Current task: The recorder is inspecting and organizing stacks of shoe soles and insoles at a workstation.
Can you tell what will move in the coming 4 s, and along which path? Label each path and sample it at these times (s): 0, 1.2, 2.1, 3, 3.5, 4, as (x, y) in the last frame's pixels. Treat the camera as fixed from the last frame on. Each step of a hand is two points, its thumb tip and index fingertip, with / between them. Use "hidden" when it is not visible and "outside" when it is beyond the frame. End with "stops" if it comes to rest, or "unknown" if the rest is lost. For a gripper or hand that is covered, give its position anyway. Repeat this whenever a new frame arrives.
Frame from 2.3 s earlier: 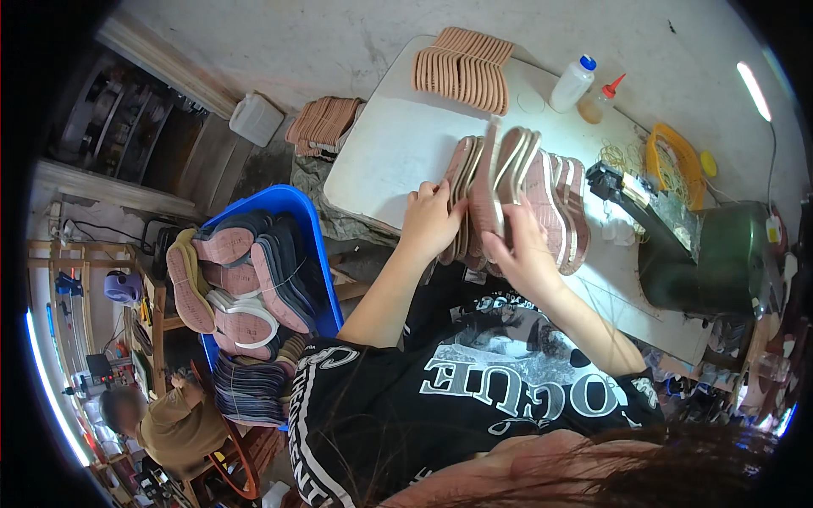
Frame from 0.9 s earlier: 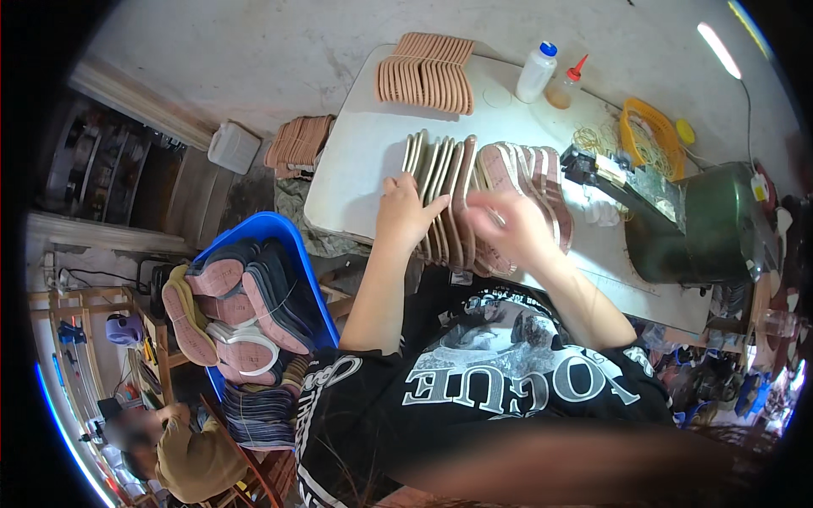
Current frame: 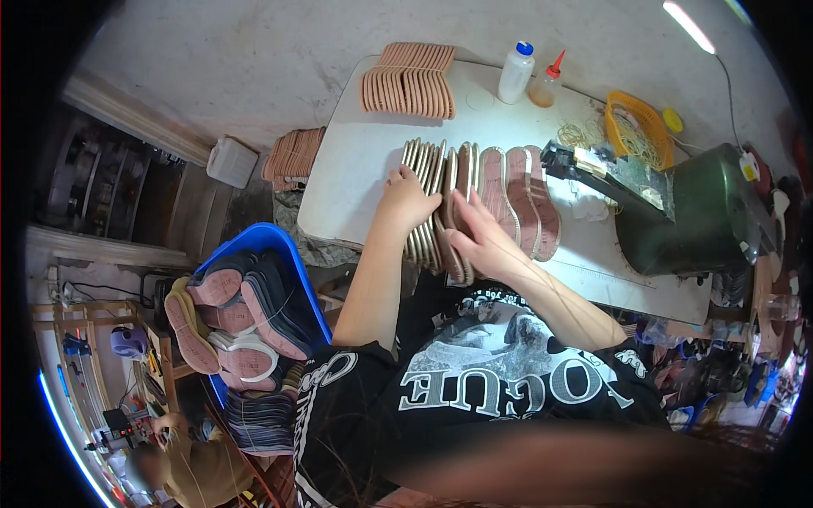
stack of gold-edged insoles: (442, 206) (440, 208) (444, 190) (436, 218) (466, 258) (480, 273)
left hand: (439, 199)/(397, 167) (462, 189)/(396, 151) (433, 206)/(399, 157) (438, 194)/(398, 170) (467, 235)/(436, 206) (470, 267)/(457, 226)
right hand: (449, 235)/(457, 192) (519, 220)/(542, 208) (474, 211)/(481, 189) (456, 220)/(456, 257) (487, 281)/(469, 290) (500, 253)/(522, 211)

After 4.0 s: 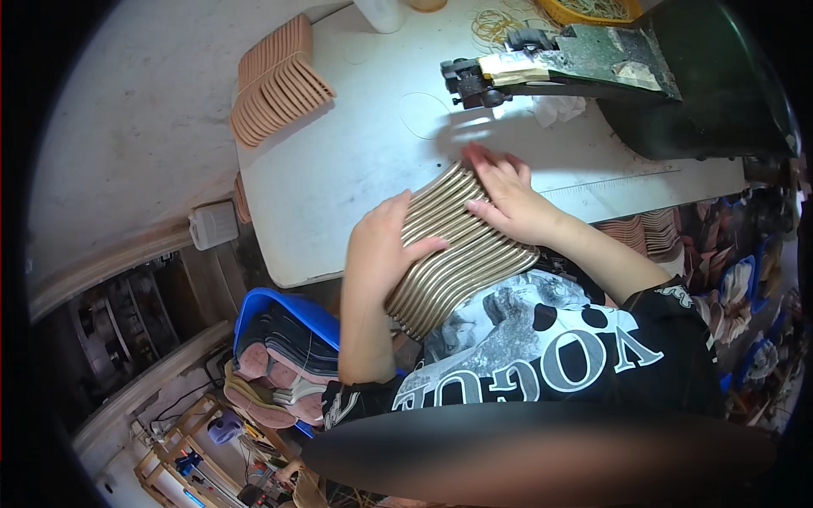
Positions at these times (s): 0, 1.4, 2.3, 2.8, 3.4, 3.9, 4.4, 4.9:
stack of gold-edged insoles: (457, 244) (451, 249) (436, 258) (435, 261) (387, 232) (409, 220) (392, 212) (424, 168)
pale rubber band: (426, 116) (498, 168) (425, 203) (460, 244) (381, 228) (405, 220) (376, 274) (404, 222)
left hand: (442, 243)/(409, 202) (441, 227)/(413, 204) (416, 202)/(392, 200) (395, 243)/(387, 228) (340, 228)/(334, 210) (347, 193)/(359, 189) (334, 224)/(335, 166) (386, 188)/(364, 144)
right hand: (469, 209)/(473, 148) (498, 152)/(474, 142) (436, 212)/(437, 180) (527, 282)/(507, 217) (441, 231)/(448, 170) (450, 216)/(452, 193) (425, 271)/(415, 222) (479, 251)/(459, 172)

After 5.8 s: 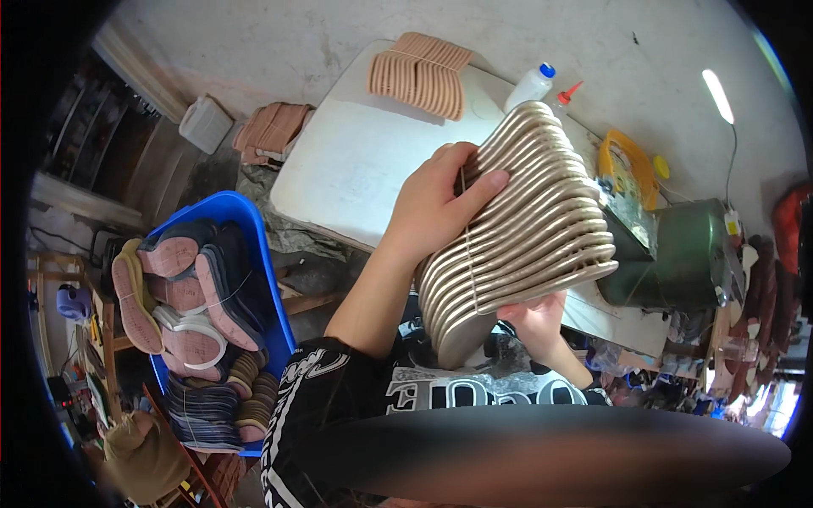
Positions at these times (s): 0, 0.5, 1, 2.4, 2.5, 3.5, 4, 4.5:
stack of gold-edged insoles: (521, 229) (517, 248) (485, 202) (428, 207) (429, 199) (424, 62) stops
pale rubber band: (471, 267) (474, 282) (474, 238) (428, 206) (429, 199) (427, 50) stops
stack of dark-edged insoles: (203, 413) (203, 413) (203, 413) hidden hidden (192, 423) (193, 414) (180, 405)
yellow rubber band: hidden hidden hidden hidden hidden (190, 403) (189, 395) (175, 379)
left hand: (501, 180)/(478, 158) (500, 192)/(467, 166) (457, 210)/(434, 161) (406, 230)/(380, 197) (406, 226)/(379, 190) (157, 403)/(160, 424) (186, 443)/(183, 433) (173, 397)/(169, 397)
right hand: (494, 318)/(516, 251) (503, 325)/(509, 263) (498, 243)/(526, 193) (452, 236)/(472, 201) (453, 233)/(475, 196) (400, 281)/(383, 265) (402, 273)/(392, 272) (403, 273)/(395, 274)

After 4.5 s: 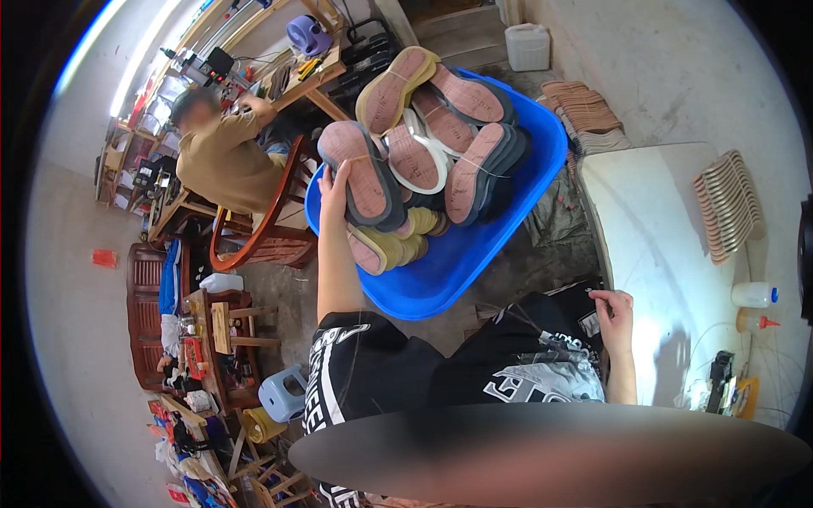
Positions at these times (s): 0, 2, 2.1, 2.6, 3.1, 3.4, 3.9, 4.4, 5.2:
stack of dark-edged insoles: (362, 175) (691, 293) (681, 289) (684, 293) (673, 307) (675, 295) (669, 290) (671, 300) (672, 279)
yellow rubber band: (361, 159) (676, 273) (670, 279) (677, 270) (676, 249) (704, 263) (725, 276) (726, 286) (726, 306)
single pink insole with dark edge: hidden hidden hidden hidden hidden hidden hidden (659, 341) (672, 312)
left hand: (346, 165)/(334, 161) (656, 259)/(664, 218) (657, 250)/(654, 217) (629, 199)/(623, 191) (632, 315)/(652, 233) (626, 319)/(660, 265) (630, 317)/(653, 274) (634, 318)/(653, 272) (642, 262)/(637, 208)
right hand: (600, 303)/(596, 297) (677, 308)/(705, 307) (669, 310)/(677, 304) (650, 296)/(677, 282) (664, 246)/(658, 247) (698, 262)/(693, 265) (709, 278)/(710, 280) (721, 276)/(726, 286) (665, 318)/(657, 312)

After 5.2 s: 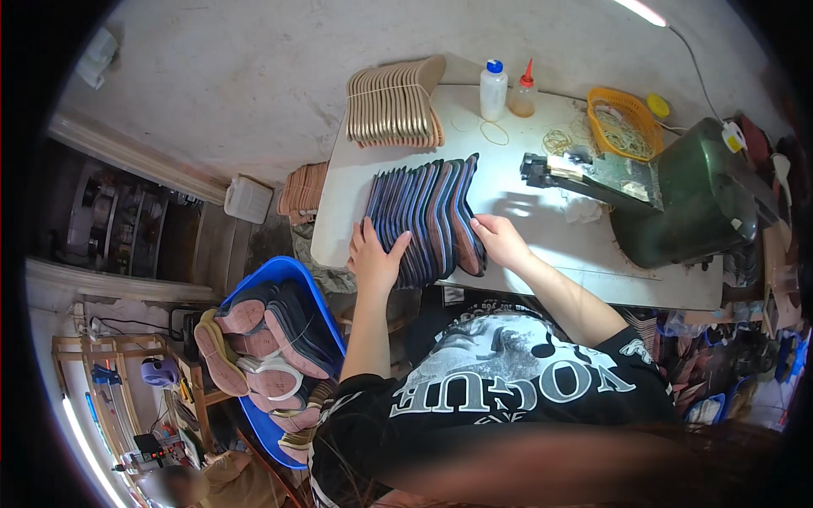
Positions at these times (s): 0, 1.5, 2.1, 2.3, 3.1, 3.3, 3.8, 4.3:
stack of dark-edged insoles: (423, 218) (436, 185) stops
single pink insole with dark edge: (466, 216) (514, 169) (545, 185) (531, 171) (552, 176) (552, 171) (545, 176) (538, 162)
left hand: (408, 236)/(363, 221) (509, 143)/(509, 138) (541, 162)/(545, 163) (535, 166)/(530, 164) (556, 144)/(535, 139) (555, 141)/(530, 139) (547, 181)/(549, 148) (540, 169)/(534, 150)
right hand: (472, 222)/(468, 225) (530, 251)/(521, 241) (549, 201)/(535, 207) (539, 204)/(535, 214) (563, 209)/(549, 208) (557, 224)/(543, 220) (548, 199)/(533, 202) (551, 187)/(532, 185)

